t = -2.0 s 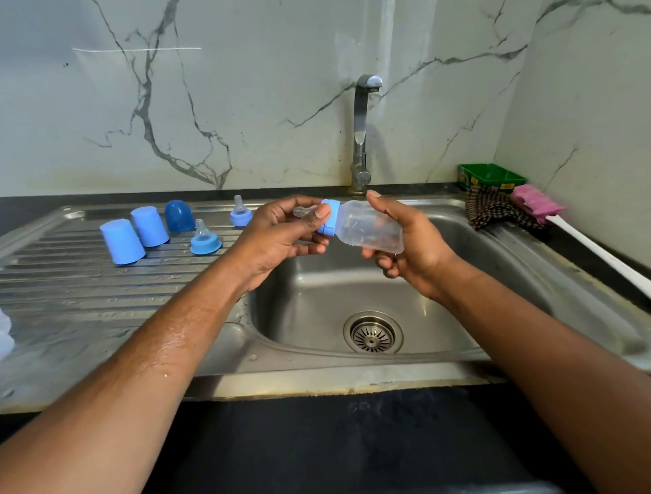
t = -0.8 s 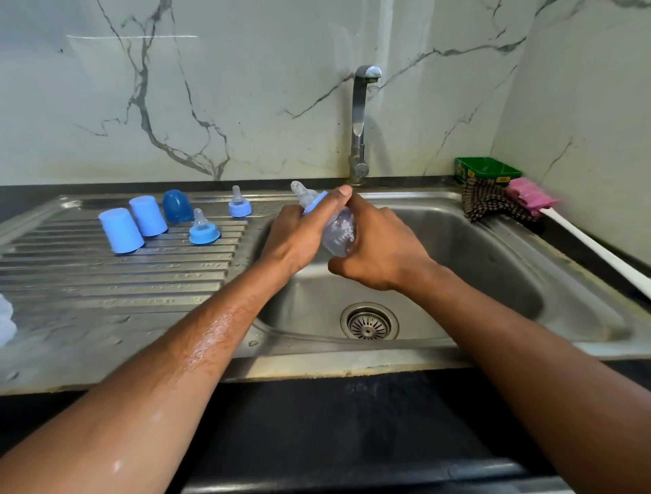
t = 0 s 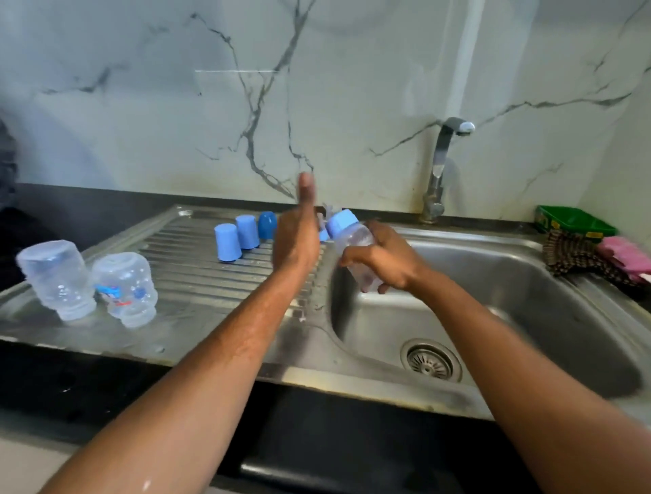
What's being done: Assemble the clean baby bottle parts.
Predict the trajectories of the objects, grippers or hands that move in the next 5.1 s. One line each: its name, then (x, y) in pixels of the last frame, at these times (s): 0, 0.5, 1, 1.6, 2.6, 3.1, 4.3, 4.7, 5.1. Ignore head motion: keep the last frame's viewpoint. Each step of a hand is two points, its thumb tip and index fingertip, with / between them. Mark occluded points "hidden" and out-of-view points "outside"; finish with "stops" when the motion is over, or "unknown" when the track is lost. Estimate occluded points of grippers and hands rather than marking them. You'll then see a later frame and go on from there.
clear plain baby bottle: (360, 255) (340, 270) (354, 259) (346, 253) (250, 197) (243, 212) (248, 209) stops
light blue nipple ring: (342, 222) (313, 258) (329, 242) (324, 231) hidden hidden hidden hidden hidden
light blue bottle cap: (228, 242) (230, 236) (289, 210) (310, 219) (260, 160) (244, 176) stops
cartoon-printed baby bottle: (126, 289) (126, 289) (126, 289) (126, 289) (126, 289) (126, 289) hidden (355, 260) (395, 287)
bright blue nipple ring: (293, 253) (293, 253) (293, 253) (293, 253) (293, 253) (293, 253) (293, 253) (320, 252) (352, 251)
left hand: (306, 167)/(327, 222) (253, 239)/(212, 218) (288, 204)/(276, 197) (315, 209)/(306, 210) (254, 243)/(237, 235) (249, 243)/(240, 232) (138, 299)/(156, 256) (382, 284)/(359, 219) (307, 253)/(310, 234)
right hand: (337, 258)/(347, 240) (327, 291)/(335, 253) (334, 273)/(349, 247) (328, 253)/(343, 262) (239, 193)/(264, 175) (236, 216)/(253, 192) (265, 313)/(267, 297) (324, 289)/(348, 228) (370, 304)/(384, 284)

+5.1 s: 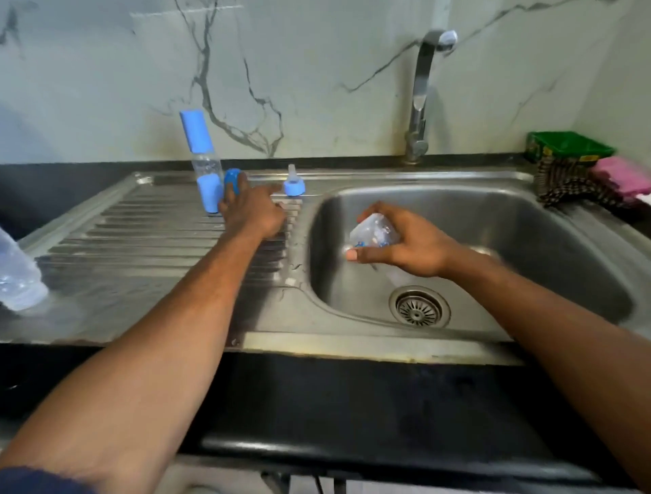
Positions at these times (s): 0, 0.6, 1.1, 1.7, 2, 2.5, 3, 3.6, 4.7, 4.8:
cartoon-printed baby bottle: (373, 235) (440, 220) (485, 266) (474, 227) (464, 255) (439, 197) (444, 194) (453, 185) (416, 194) (412, 196)
bright blue nipple ring: (325, 202) (390, 191) (352, 178) (383, 240) (377, 202) (398, 205) (404, 198) (411, 192) (379, 194) (379, 194)
left hand: (278, 209)/(280, 188) (397, 175)/(395, 184) (348, 171)/(352, 160) (386, 251)/(388, 230) (386, 199)/(380, 187) (402, 190)/(401, 193) (407, 196)/(409, 186) (422, 178)/(420, 192) (388, 152)/(398, 206) (387, 156)/(395, 206)
right hand: (346, 257)/(361, 234) (419, 185)/(419, 194) (451, 266)/(459, 245) (457, 211)/(472, 209) (434, 244)/(447, 225) (431, 189)/(441, 180) (436, 176)/(439, 180) (449, 156)/(441, 180) (395, 199)/(431, 180) (389, 204)/(429, 181)

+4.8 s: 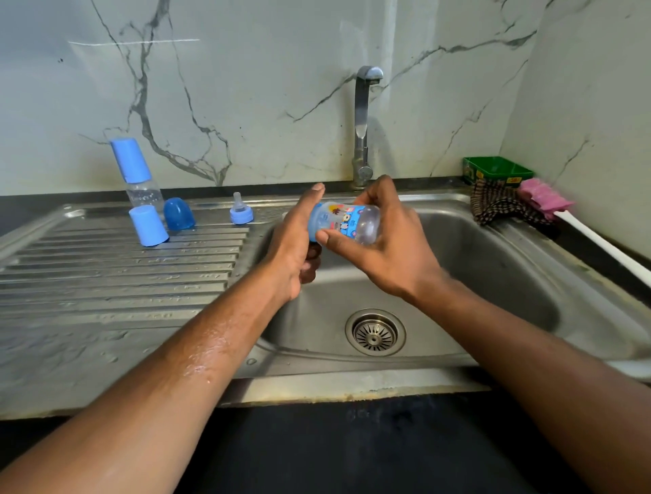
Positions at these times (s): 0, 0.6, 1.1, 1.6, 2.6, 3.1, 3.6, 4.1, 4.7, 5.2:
cartoon-printed baby bottle: (348, 222) (348, 219) (329, 253) (339, 239) (333, 242) (332, 246) (195, 206) (183, 198) stops
bright blue nipple ring: (314, 221) (317, 196) (299, 253) (309, 233) (310, 232) (308, 214) hidden hidden hidden hidden
dark blue domed cap: (179, 215) (179, 215) (201, 198) (221, 182) (300, 227) (293, 201) (178, 156) (172, 167) stops
left hand: (321, 183)/(333, 232) (281, 154)/(308, 213) (194, 215)/(181, 188) (220, 181)/(204, 167) (296, 195)/(306, 207) (297, 188)/(302, 180) (132, 220)/(122, 220) (159, 234)/(116, 223) (169, 235)/(117, 215) (209, 234)/(187, 198)
right hand: (323, 232)/(362, 207) (330, 219)/(352, 209) (321, 274)/(343, 245) (323, 259)/(334, 207) (314, 251)/(334, 226) (313, 235)/(320, 224) (177, 210)/(201, 181) (171, 200)/(191, 179) (208, 217)/(202, 197) (237, 210)/(236, 205)

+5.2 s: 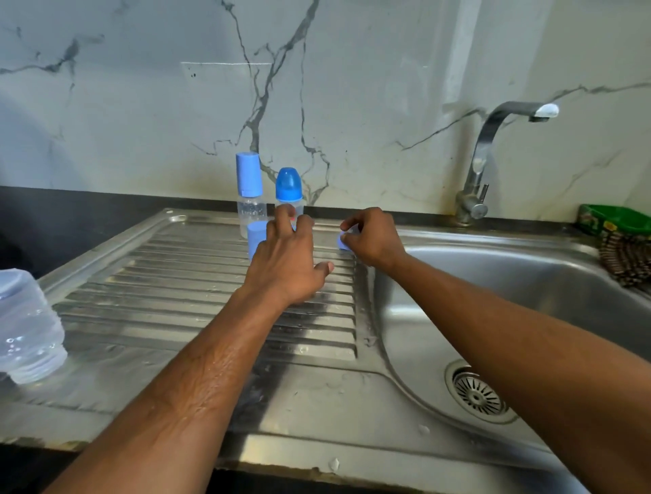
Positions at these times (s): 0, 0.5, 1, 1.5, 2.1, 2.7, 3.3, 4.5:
clear plain baby bottle: (24, 326) (24, 326) (242, 286) (484, 359) (454, 297) (481, 278) (517, 290) (522, 282)
light blue nipple ring: (347, 240) (270, 319) (339, 314) (605, 321) (571, 350) (524, 275) (527, 298) (558, 271)
left hand: (333, 262)/(312, 221) (171, 263)/(173, 220) (271, 280)/(232, 243) (484, 391)/(482, 351) (470, 291)/(437, 266) (491, 249)/(451, 256) (529, 315)/(507, 267) (540, 303)/(512, 261)
right hand: (346, 236)/(344, 231) (260, 332)/(252, 308) (326, 331)/(321, 308) (608, 317)/(596, 306) (569, 350)/(567, 334) (535, 269)/(532, 258) (531, 269)/(506, 292) (577, 258)/(540, 266)

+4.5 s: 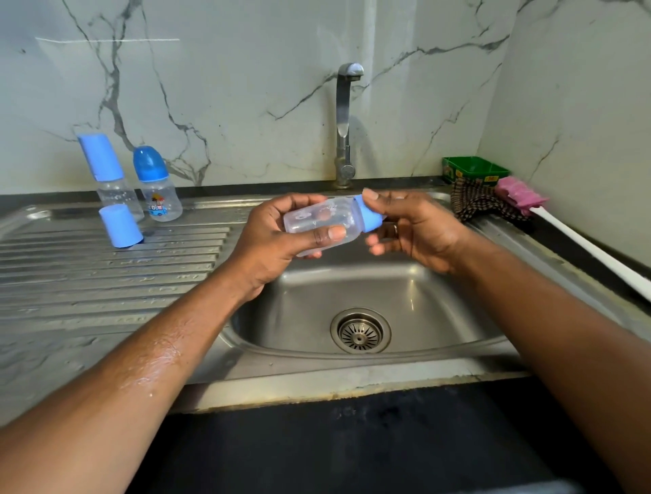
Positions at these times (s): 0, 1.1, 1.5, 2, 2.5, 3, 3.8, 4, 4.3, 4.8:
clear plain baby bottle: (320, 224) (333, 252) (329, 230) (321, 225) (269, 257) (289, 272) (390, 240) (389, 258) (373, 260) (368, 247)
light blue nipple ring: (367, 213) (338, 202) (338, 199) (332, 196) (255, 236) (276, 246) (363, 210) (358, 231) (336, 240) (340, 242)
light blue bottle cap: (121, 225) (121, 225) (121, 225) (121, 225) (134, 220) (146, 215) (286, 281) (300, 230) (304, 228) (320, 238)
left hand: (339, 240)/(328, 208) (358, 266)/(356, 250) (362, 254)/(345, 230) (359, 249)/(308, 212) (185, 220)/(168, 196) (154, 229)/(136, 200) (291, 291)/(312, 264) (314, 218)/(305, 205) (302, 205)/(299, 213) (326, 216)/(322, 223)
right hand: (364, 197)/(354, 210) (330, 203)/(323, 194) (322, 202)/(329, 196) (325, 199)/(320, 202) (246, 265)/(259, 231) (260, 274)/(278, 237) (345, 223)/(365, 211) (347, 250)/(366, 228) (330, 261)/(346, 247) (330, 261)/(355, 237)

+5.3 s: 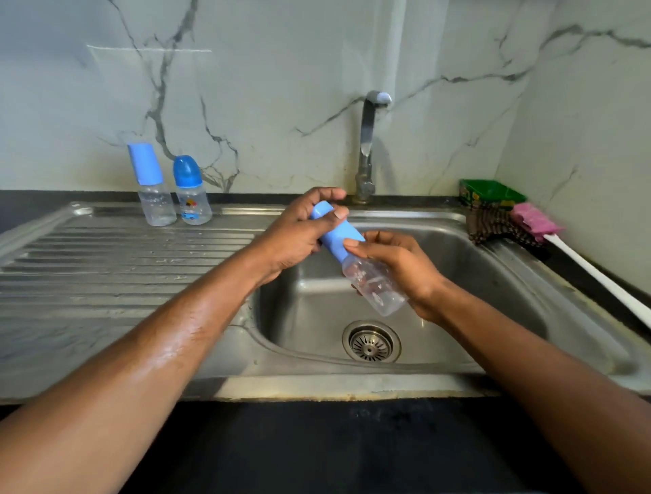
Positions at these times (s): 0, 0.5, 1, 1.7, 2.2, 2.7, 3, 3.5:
cartoon-printed baby bottle: (193, 205) (193, 205) (193, 205) (193, 205) (192, 199) (184, 196) (179, 194) (187, 201)
clear plain baby bottle: (373, 284) (270, 248) (230, 205) (225, 209) (213, 194) (179, 188) (202, 197) (234, 207)
light blue bottle cap: (335, 228) (240, 185) (207, 162) (201, 166) (186, 148) (149, 140) (176, 150) (217, 159)
left hand: (343, 209)/(346, 194) (227, 239)/(203, 195) (215, 247)/(194, 212) (213, 244)/(192, 222) (206, 226)/(181, 204) (183, 201)/(167, 185) (210, 218)/(195, 192) (207, 237)/(202, 219)
right hand: (341, 249)/(346, 253) (259, 212)/(266, 221) (215, 184)/(239, 179) (208, 187)/(237, 182) (194, 180)/(225, 176) (164, 189)/(195, 189) (187, 199)/(213, 195) (220, 208)/(245, 201)

